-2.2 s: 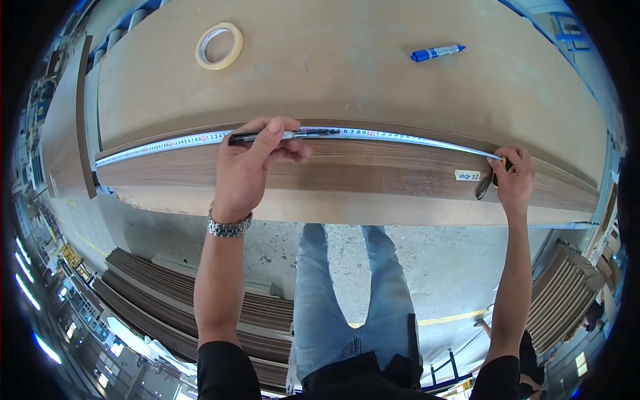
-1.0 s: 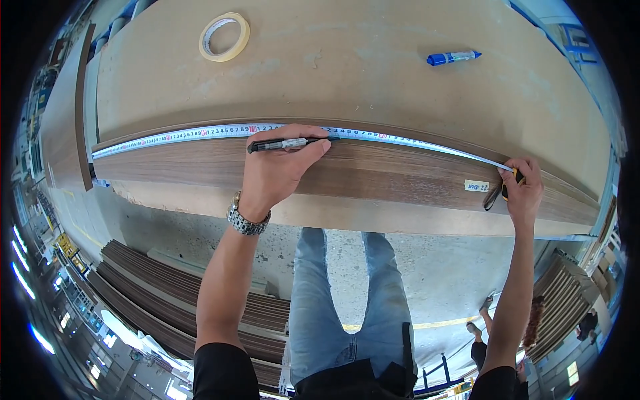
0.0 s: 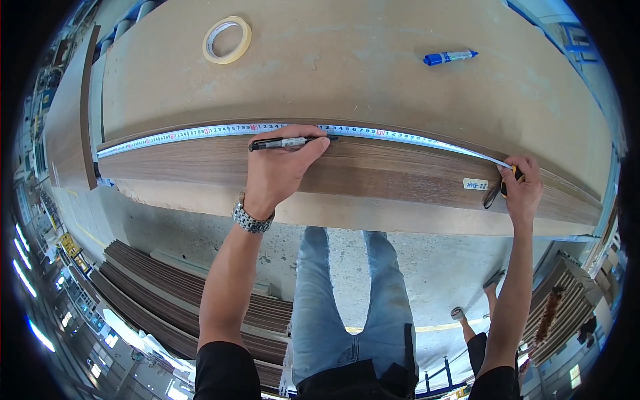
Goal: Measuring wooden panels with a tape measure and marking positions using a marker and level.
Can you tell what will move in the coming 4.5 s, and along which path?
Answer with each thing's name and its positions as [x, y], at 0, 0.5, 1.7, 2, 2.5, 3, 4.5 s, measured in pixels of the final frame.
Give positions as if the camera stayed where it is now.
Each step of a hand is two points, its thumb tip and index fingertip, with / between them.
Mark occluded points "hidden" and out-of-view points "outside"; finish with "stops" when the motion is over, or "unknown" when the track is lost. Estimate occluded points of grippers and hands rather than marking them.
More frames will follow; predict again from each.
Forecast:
yellow and black tape measure: [514, 173] [515, 174] [430, 309] [459, 307] [452, 302] [438, 313] [365, 355]
black marker pen: [290, 143] [291, 141] outside hidden hidden hidden hidden
left hand: [325, 142]/[320, 136] [324, 139]/[320, 134] outside unknown
right hand: [505, 166]/[511, 163] [505, 166]/[511, 163] [432, 300]/[426, 294] [463, 291]/[451, 289] [462, 281]/[452, 286] [455, 295]/[445, 296] [384, 349]/[375, 346]

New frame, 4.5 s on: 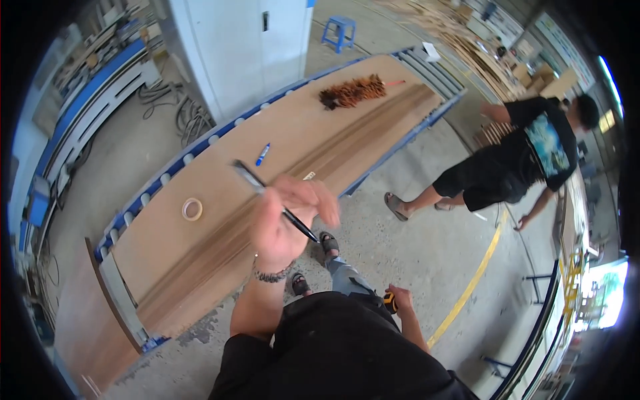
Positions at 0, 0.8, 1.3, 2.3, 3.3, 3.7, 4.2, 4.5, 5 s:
yellow and black tape measure: [390, 302] [378, 276] [376, 275] [302, 136] hidden hidden hidden hidden hidden
black marker pen: [277, 203] [248, 261] [249, 263] [256, 300] [316, 389] outside outside outside outside
left hand: [265, 189]/[316, 197] [256, 261]/[262, 269] [253, 256]/[262, 265] [262, 286]/[266, 296] [315, 385]/[321, 383] outside outside outside outside
right hand: [391, 284]/[387, 291] [378, 255]/[377, 260] [377, 257]/[373, 265] [307, 134]/[311, 130] [232, 295]/[233, 292] [212, 360]/[218, 357] [187, 399]/[187, 393] [195, 398]/[193, 392] outside

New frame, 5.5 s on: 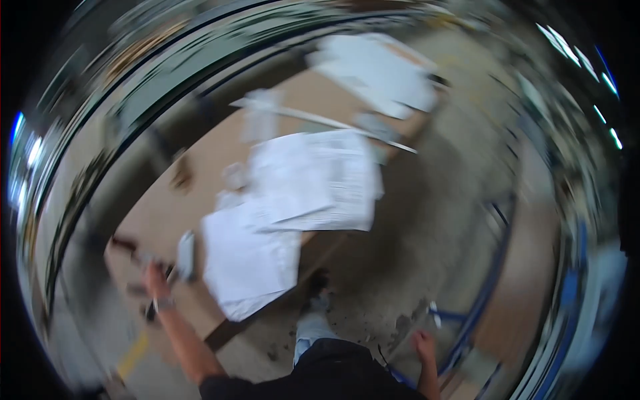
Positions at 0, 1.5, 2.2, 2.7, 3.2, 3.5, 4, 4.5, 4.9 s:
metal strike plate: [148, 263] outside outside outside outside outside outside outside outside
left hand: [132, 265]/[135, 267] outside stops
right hand: [406, 332]/[406, 334] outside outside stops

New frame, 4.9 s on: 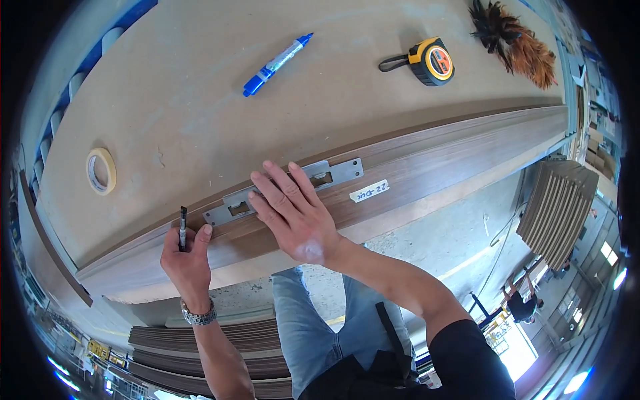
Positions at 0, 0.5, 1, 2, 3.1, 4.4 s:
black marker pen: [183, 229] [182, 228] [179, 230] [190, 220] [194, 219] [236, 239]
metal strike plate: [283, 191] [284, 191] [281, 191] [291, 184] [276, 191] [269, 193]
left hand: [207, 227]/[194, 244] [205, 227]/[193, 243] [202, 227]/[192, 246] [211, 224]/[198, 222] [215, 225]/[199, 240] [233, 240]/[215, 227]
right hand: [269, 216]/[260, 196] [268, 211]/[252, 192] [263, 213]/[253, 193] [278, 219]/[264, 197] [285, 223]/[278, 196] [290, 221]/[282, 192]

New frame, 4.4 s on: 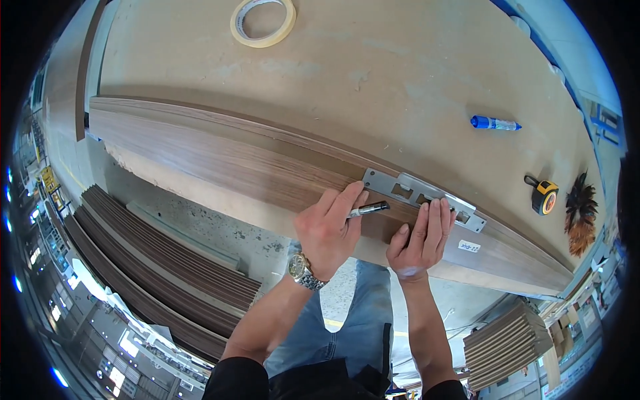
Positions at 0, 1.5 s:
black marker pen: [366, 210] [351, 180]
left hand: [354, 207]/[358, 185] [380, 184]/[386, 170]

